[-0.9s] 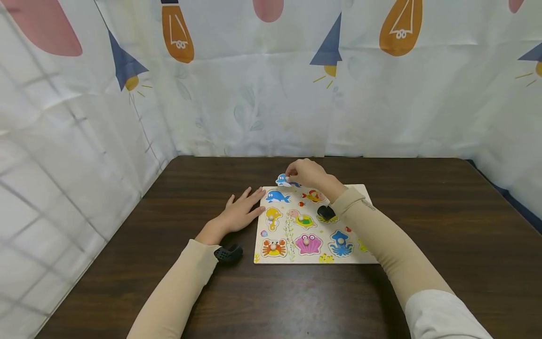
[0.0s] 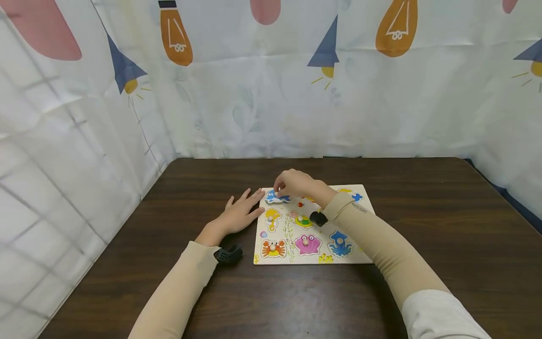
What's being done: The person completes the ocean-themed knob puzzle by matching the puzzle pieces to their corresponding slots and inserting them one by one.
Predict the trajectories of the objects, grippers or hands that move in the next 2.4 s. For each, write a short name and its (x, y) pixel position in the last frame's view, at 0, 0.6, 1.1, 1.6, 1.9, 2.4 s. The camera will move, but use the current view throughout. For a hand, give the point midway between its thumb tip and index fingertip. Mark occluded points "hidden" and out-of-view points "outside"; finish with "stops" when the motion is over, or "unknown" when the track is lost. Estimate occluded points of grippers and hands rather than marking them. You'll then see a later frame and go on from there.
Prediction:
right hand: (266, 196) (266, 198) (266, 197) (265, 197) (267, 196) (286, 191)

